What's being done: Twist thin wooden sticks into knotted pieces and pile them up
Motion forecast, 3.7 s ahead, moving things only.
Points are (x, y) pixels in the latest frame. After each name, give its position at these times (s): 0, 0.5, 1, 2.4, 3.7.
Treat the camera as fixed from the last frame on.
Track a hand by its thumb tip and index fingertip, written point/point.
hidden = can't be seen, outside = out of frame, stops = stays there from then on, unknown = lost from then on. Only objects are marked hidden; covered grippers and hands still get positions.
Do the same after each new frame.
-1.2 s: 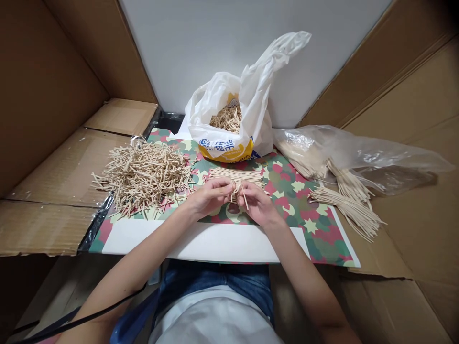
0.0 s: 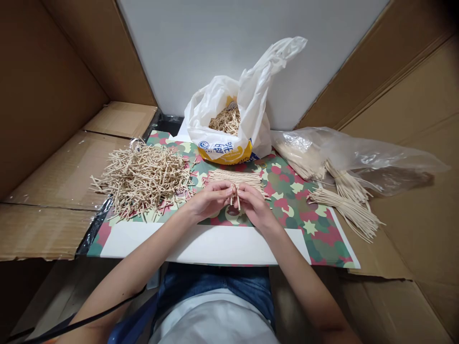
left hand: (234, 192)/(235, 195) (238, 192)/(237, 192) (236, 199)/(234, 200) (233, 201)/(232, 205) (232, 198)/(231, 198)

